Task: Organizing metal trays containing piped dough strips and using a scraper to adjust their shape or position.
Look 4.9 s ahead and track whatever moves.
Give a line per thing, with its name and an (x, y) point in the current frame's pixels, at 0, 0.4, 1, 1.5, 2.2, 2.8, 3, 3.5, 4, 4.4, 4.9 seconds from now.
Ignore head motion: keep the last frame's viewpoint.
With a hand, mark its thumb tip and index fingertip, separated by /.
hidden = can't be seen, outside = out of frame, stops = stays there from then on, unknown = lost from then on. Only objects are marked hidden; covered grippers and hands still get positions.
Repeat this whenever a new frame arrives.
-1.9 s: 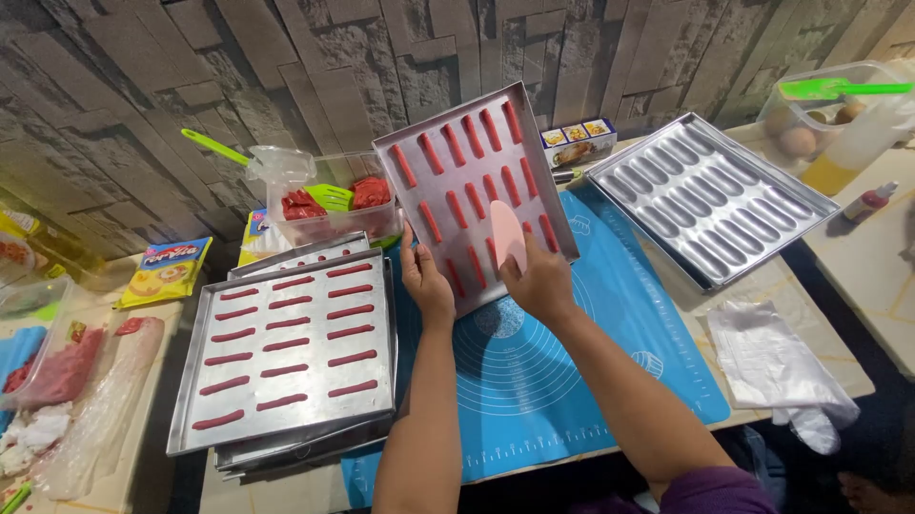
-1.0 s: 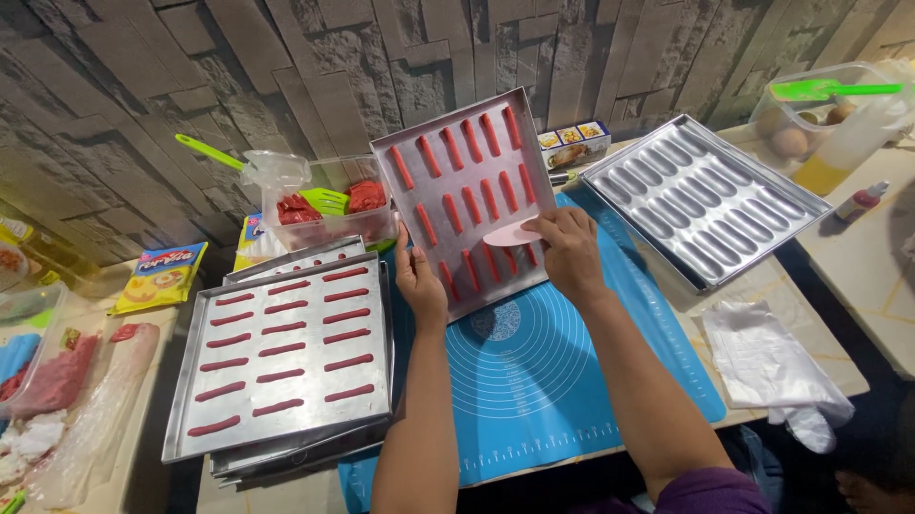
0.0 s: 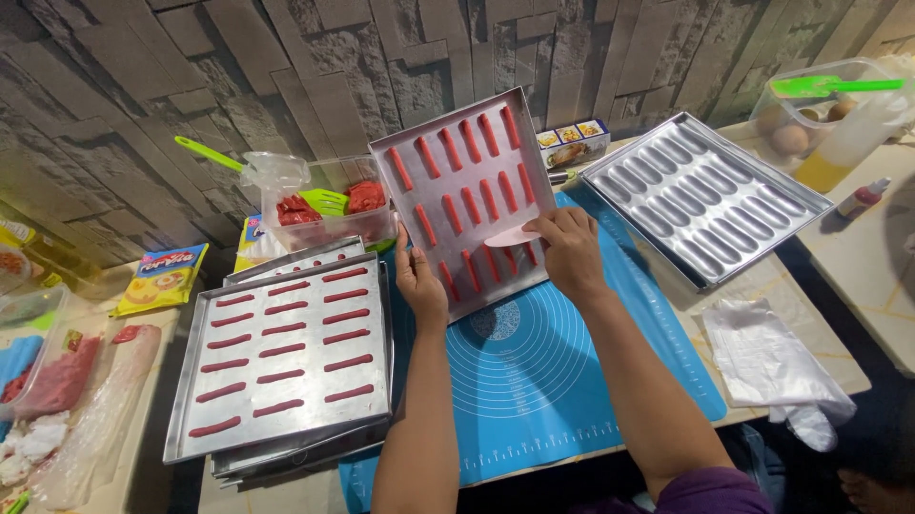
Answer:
pink plastic dough scraper: (515, 234) (504, 235) (503, 236) (505, 234) (531, 223) (524, 226) (520, 227) (520, 230) (530, 222) (523, 229) (533, 220)
right hand: (550, 225)/(527, 228) (548, 225)/(518, 232) (550, 231)/(519, 233) (552, 229)/(522, 232) (539, 243)/(548, 233) (534, 247)/(544, 233) (531, 249)/(537, 236) (526, 248)/(534, 229) (536, 241)/(545, 233) (525, 249)/(529, 235) (542, 237)/(550, 234)

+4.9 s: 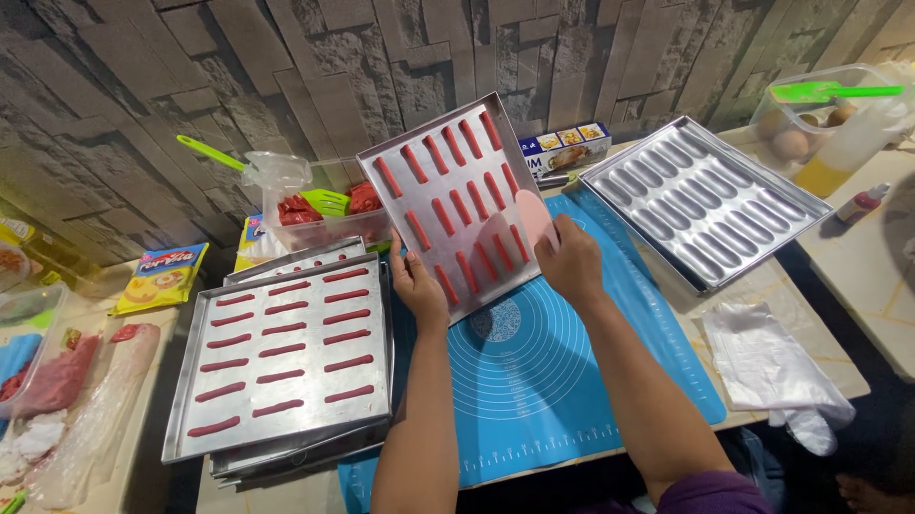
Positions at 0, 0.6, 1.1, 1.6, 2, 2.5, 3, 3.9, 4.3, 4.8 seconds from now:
metal tray with red dough strips: (460, 208) (460, 208) (461, 208) (463, 208) (463, 207) (470, 207) (467, 207) (478, 207) (492, 208) (497, 208)
pink plastic dough scraper: (535, 221) (530, 231) (530, 229) (546, 213) (528, 223) (548, 209) (559, 215) (572, 188) (509, 212) (486, 223)
left hand: (409, 252)/(394, 233) (410, 254)/(394, 233) (409, 254)/(394, 233) (409, 254)/(394, 233) (411, 252)/(394, 232) (412, 253)/(396, 230) (411, 254)/(396, 231) (417, 251)/(404, 229) (424, 250)/(416, 226) (430, 252)/(421, 228)
right hand: (544, 239)/(552, 236) (549, 235)/(555, 230) (547, 233)/(555, 230) (558, 226)/(564, 223) (536, 237)/(542, 233) (560, 225)/(565, 229) (569, 231)/(577, 231) (586, 203)/(585, 201) (528, 230)/(532, 229) (506, 240)/(512, 242)

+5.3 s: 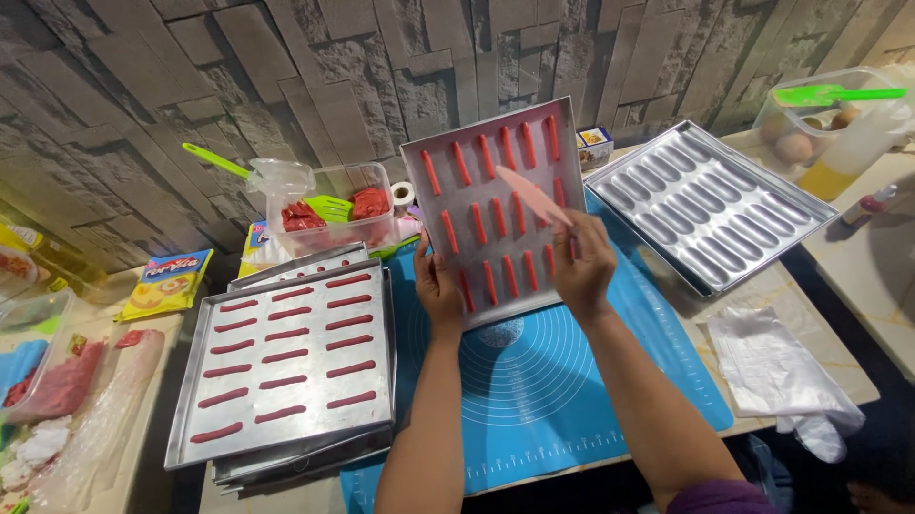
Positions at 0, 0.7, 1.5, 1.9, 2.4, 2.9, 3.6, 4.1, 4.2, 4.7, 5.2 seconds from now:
metal tray with red dough strips: (497, 214) (511, 228) (513, 228) (512, 229) (512, 229) (528, 229) (533, 231) (523, 229) (525, 229) (508, 224) (443, 202)
pink plastic dough scraper: (533, 197) (540, 211) (532, 218) (537, 217) (545, 210) (561, 205) (566, 208) (558, 211) (560, 206) (574, 195) (576, 228)
left hand: (430, 256)/(421, 233) (432, 256)/(426, 228) (436, 259)/(429, 232) (434, 257)/(425, 231) (436, 256)/(428, 231) (444, 264)/(434, 235) (442, 264)/(436, 235) (437, 265)/(431, 238) (438, 264)/(431, 237) (424, 261)/(415, 236) (388, 266)/(372, 246)
right hand: (562, 221)/(557, 217) (600, 223)/(565, 213) (597, 225)/(556, 217) (604, 223)/(562, 216) (609, 223)/(571, 212) (623, 213)/(591, 208) (615, 210)/(598, 213) (605, 213)/(588, 216) (607, 212)/(590, 214) (621, 206)/(609, 204) (604, 231)/(611, 199)

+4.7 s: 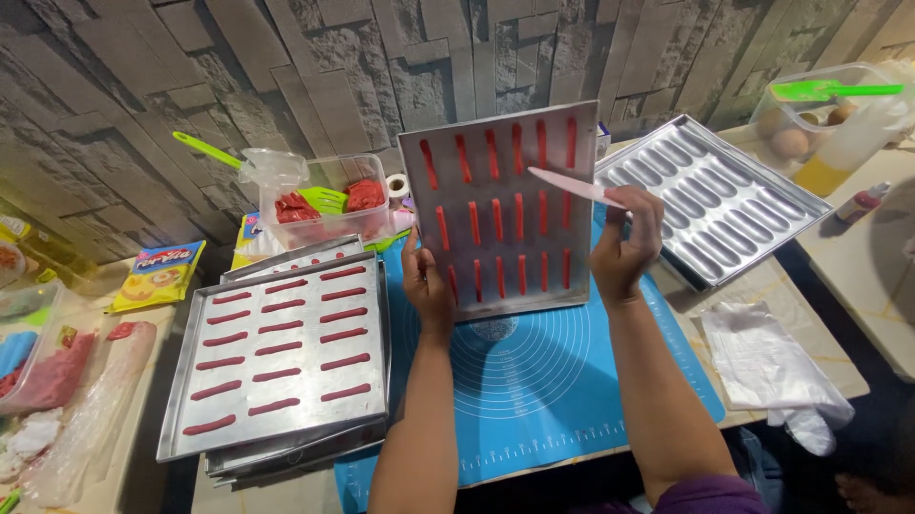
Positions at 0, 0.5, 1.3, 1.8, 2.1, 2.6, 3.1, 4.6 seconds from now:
metal tray with red dough strips: (505, 216) (439, 193) (450, 192) (457, 188) (458, 189) (460, 189) (488, 197) (538, 203)
pink plastic dough scraper: (572, 186) (573, 220) (583, 227) stops
left hand: (420, 253)/(410, 227) (384, 257)/(367, 237) (399, 249)/(383, 228) (404, 245)/(389, 224) (405, 244)/(389, 222) (407, 242)/(391, 220) (419, 245)/(409, 222) (440, 243)/(447, 228)
right hand: (618, 198)/(607, 196) (601, 223)/(609, 191) (685, 491)/(625, 507) unknown

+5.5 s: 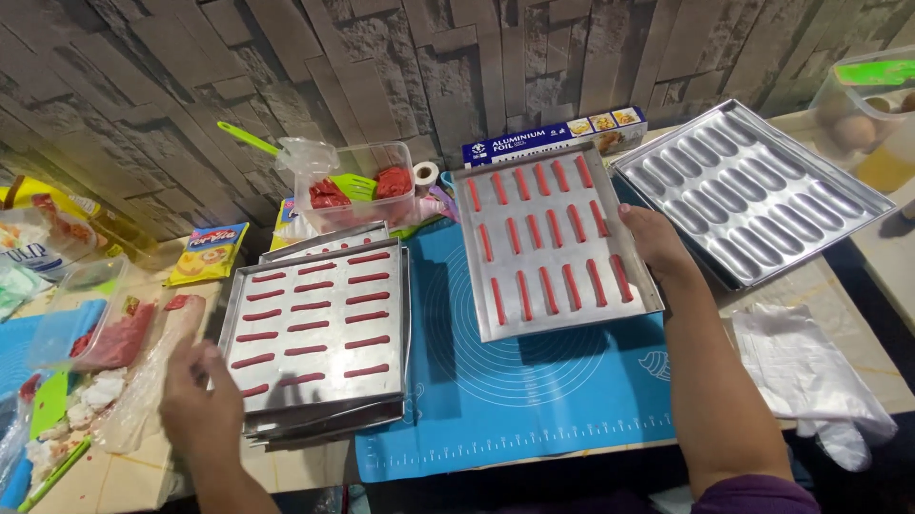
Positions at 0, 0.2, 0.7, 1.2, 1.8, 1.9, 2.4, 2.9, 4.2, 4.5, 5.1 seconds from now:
metal tray with red dough strips: (552, 238) (560, 257) (561, 274) (554, 285) (551, 288) (551, 288) (570, 295) (512, 215) stops
metal tray with red dough strips: (310, 326) (310, 327) (310, 328) (310, 328) (303, 327) (295, 317) (402, 266) (539, 278) (540, 300) (546, 293) (542, 287)
left hand: (211, 352)/(197, 336) (185, 379)/(164, 379) (202, 379)/(210, 379) (209, 370)/(214, 375) (194, 372)/(215, 384) (191, 374)/(213, 380) (295, 356)/(301, 351) (440, 344)/(441, 329) (466, 357)/(451, 333) (467, 341)/(455, 321) (462, 332)/(451, 313)
right hand: (611, 211)/(606, 225) (602, 235)/(601, 232) (610, 229)/(603, 234) (599, 233)/(597, 233) (595, 234)/(582, 242) (594, 234)/(582, 240) (596, 239)/(589, 238) (654, 187)/(613, 208) (609, 223)/(597, 231) (620, 222)/(610, 231) (618, 224)/(609, 231)

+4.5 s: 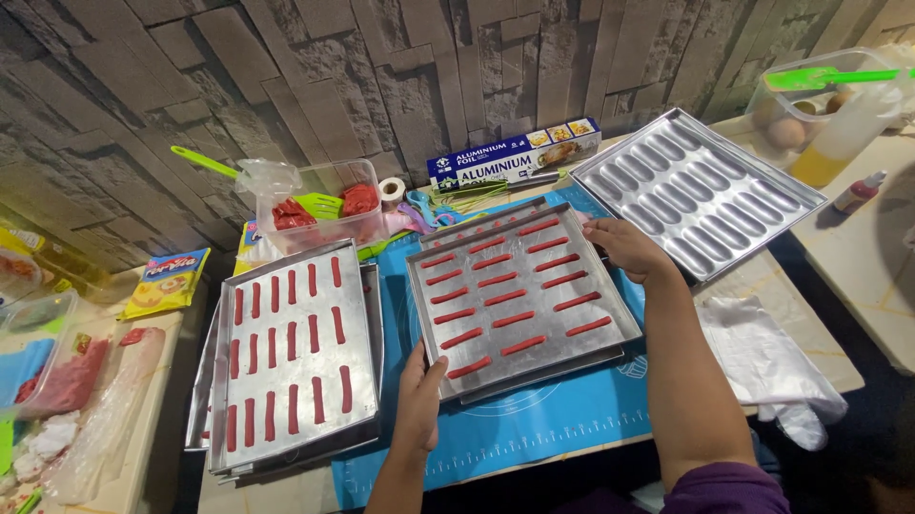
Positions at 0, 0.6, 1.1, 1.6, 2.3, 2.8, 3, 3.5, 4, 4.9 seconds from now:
left hand: (442, 354)/(429, 334) (436, 345)/(424, 326) (426, 348)/(417, 328) (430, 370)/(413, 343) (417, 346)/(402, 324) (417, 351)/(403, 327) stops
right hand: (583, 226)/(574, 236) (581, 229)/(573, 236) (577, 230)/(574, 233) (578, 245)/(573, 250) (578, 242)/(578, 247) (572, 238)/(568, 244) (571, 237)/(567, 245) (573, 241)/(568, 246) (569, 241)/(566, 247) (572, 240)/(566, 254)

